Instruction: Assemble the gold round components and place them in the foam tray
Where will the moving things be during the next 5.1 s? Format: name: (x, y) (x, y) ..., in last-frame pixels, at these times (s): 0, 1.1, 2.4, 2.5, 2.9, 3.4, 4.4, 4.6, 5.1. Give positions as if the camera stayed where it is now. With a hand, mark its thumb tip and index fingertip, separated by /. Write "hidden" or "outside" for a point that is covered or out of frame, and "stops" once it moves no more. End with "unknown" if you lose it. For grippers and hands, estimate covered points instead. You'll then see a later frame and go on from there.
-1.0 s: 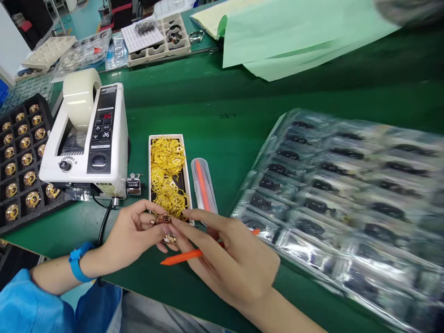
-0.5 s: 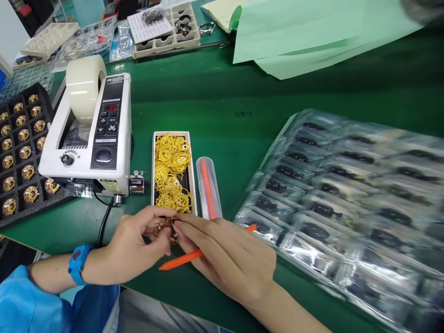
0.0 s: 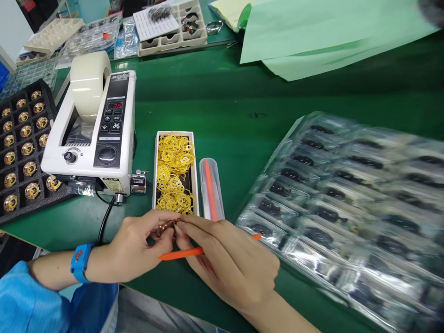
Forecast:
orange plastic stick: (207, 249) (199, 247) (227, 236) (229, 235) (220, 220) (220, 229) stops
gold round watch case: (165, 228) (164, 228) (180, 217) (182, 216) (185, 225) (184, 231) (185, 228) (185, 229) (186, 232)
piece of clear tape: hidden hidden hidden hidden (197, 248) (187, 239) stops
left hand: (173, 232)/(183, 219) (178, 242)/(169, 234) (93, 196)/(96, 208) (102, 197)/(106, 209) (187, 236)/(169, 250) (180, 233)/(171, 246) (186, 235)/(176, 248) (186, 233)/(177, 246) (189, 236)/(176, 250)
right hand: (180, 228)/(175, 225) (179, 227)/(190, 253) unknown

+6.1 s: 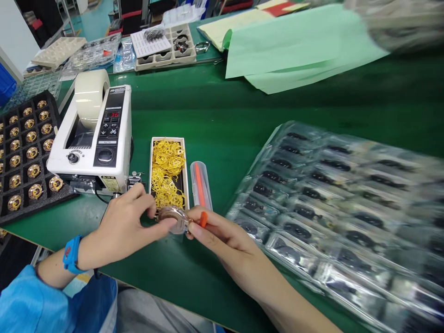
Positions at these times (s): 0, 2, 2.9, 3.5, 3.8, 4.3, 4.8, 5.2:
orange plastic stick: (203, 219) (279, 216) (209, 254) (226, 255) (204, 262) (275, 254) (189, 261) (181, 222)
gold round watch case: (173, 220) (293, 115) stops
gold round watch case: hidden outside (154, 203) (162, 211) (164, 211) (157, 218) (159, 218) (161, 218)
yellow plastic spacer ring: hidden hidden (154, 203) (161, 211) (163, 212) (157, 217) stops
left hand: (166, 215)/(151, 223) outside (155, 204)/(153, 192) (157, 204)/(162, 195) (162, 209)/(169, 195) (175, 222)/(170, 208) (173, 227)/(173, 211) (160, 233)/(172, 206)
right hand: (187, 222)/(183, 237) (232, 193)/(207, 206) (178, 229)/(169, 233) (184, 228)/(174, 228) (177, 230)/(163, 231) (216, 222)/(201, 219) (182, 230)/(171, 228) (176, 215)/(170, 216)

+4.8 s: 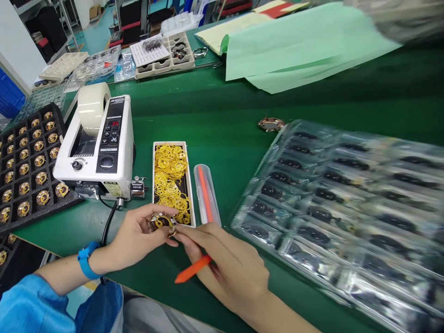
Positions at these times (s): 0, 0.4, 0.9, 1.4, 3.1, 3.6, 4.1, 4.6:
orange plastic stick: (196, 267) (186, 227) (217, 241) (208, 224) (269, 215) (206, 212) (198, 212) (189, 215)
gold round watch case: (164, 223) (166, 223) (163, 217) (155, 219) (163, 219) (171, 219) stops
yellow plastic spacer ring: (162, 221) (165, 223) (174, 231) hidden hidden hidden hidden hidden
left hand: (178, 232)/(178, 216) (166, 239)/(177, 211) (165, 235)/(168, 209) (165, 211)/(152, 210) (175, 233)/(172, 209) (177, 233)/(177, 208) (178, 235)/(177, 210) (181, 231)/(175, 209)
right hand: (187, 235)/(176, 233) (181, 219)/(175, 221) (185, 232)/(189, 245) (197, 220)/(192, 222) (247, 216)/(240, 219) (177, 216)/(181, 226) (179, 214)/(179, 225) (177, 212)/(174, 219)

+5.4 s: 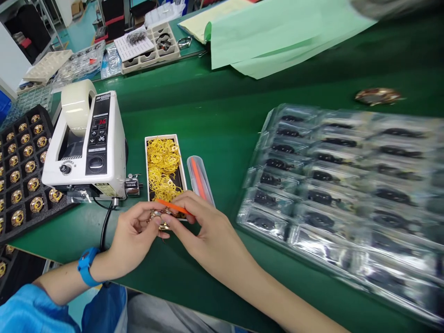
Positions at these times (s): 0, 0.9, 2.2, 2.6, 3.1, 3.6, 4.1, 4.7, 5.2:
orange plastic stick: (173, 207) (190, 238) (212, 252) (193, 254) (194, 237) (197, 233) (203, 231) (211, 248) (216, 225)
gold round watch case: (161, 220) (155, 225) (156, 231) (148, 232) (147, 223) (147, 223) (142, 215) (175, 211) (178, 237)
piece of clear tape: hidden hidden hidden hidden hidden hidden hidden (79, 197) (117, 211)
left hand: (168, 216)/(165, 209) (177, 224)/(164, 216) (169, 222)/(154, 219) (171, 234)/(159, 225) (169, 222)/(159, 221) (163, 217)/(155, 228) (153, 211)/(153, 224) (89, 206)/(104, 204) (97, 201)/(102, 212)
right hand: (165, 211)/(167, 219) (175, 213)/(165, 217) (183, 221)/(181, 217) (171, 231)/(165, 241) (165, 225)/(170, 240) (166, 222)/(171, 239) (165, 220)/(170, 235) (182, 229)/(183, 230) (192, 233)/(182, 236)

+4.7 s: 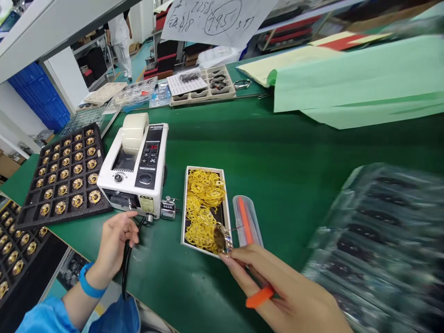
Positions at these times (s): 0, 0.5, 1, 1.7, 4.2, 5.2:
orange plastic stick: (260, 297) (271, 272) (256, 263) (250, 261) (326, 253) (244, 289)
gold round watch case: (223, 240) (221, 263) (222, 261) (217, 260) (290, 168) (290, 168)
gold round watch case: hidden hidden hidden hidden (82, 181) (194, 226)
piece of clear tape: (119, 200) (155, 223) (219, 264) (216, 263) hidden hidden
left hand: (129, 210)/(139, 213) (143, 207)/(144, 218) (216, 259)/(203, 270) (209, 259)/(197, 269) (96, 188)/(92, 188) (196, 226)/(197, 214)
right hand: (224, 264)/(225, 266) (238, 270)/(222, 271) (236, 262)/(229, 272) (233, 263)/(227, 275) (289, 233)/(273, 250) (240, 287)/(206, 272)

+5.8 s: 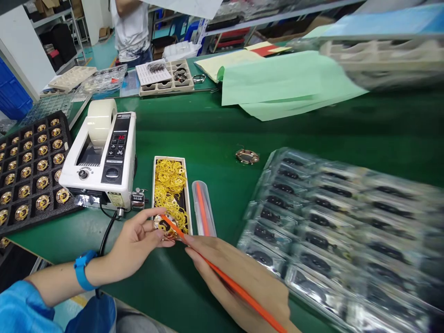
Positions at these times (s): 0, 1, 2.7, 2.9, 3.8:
orange plastic stick: (221, 274) (277, 282) (202, 226) (247, 234) hidden
gold round watch case: (166, 228) (160, 239) (153, 217) (153, 225) (173, 222)
left hand: (170, 230)/(172, 210) (177, 244)/(168, 236) (162, 224)/(156, 207) (163, 220)/(155, 217) (181, 230)/(180, 212)
right hand: (192, 251)/(178, 237) (236, 251)/(208, 243) (189, 222)/(184, 226) (253, 225)/(239, 224) unknown

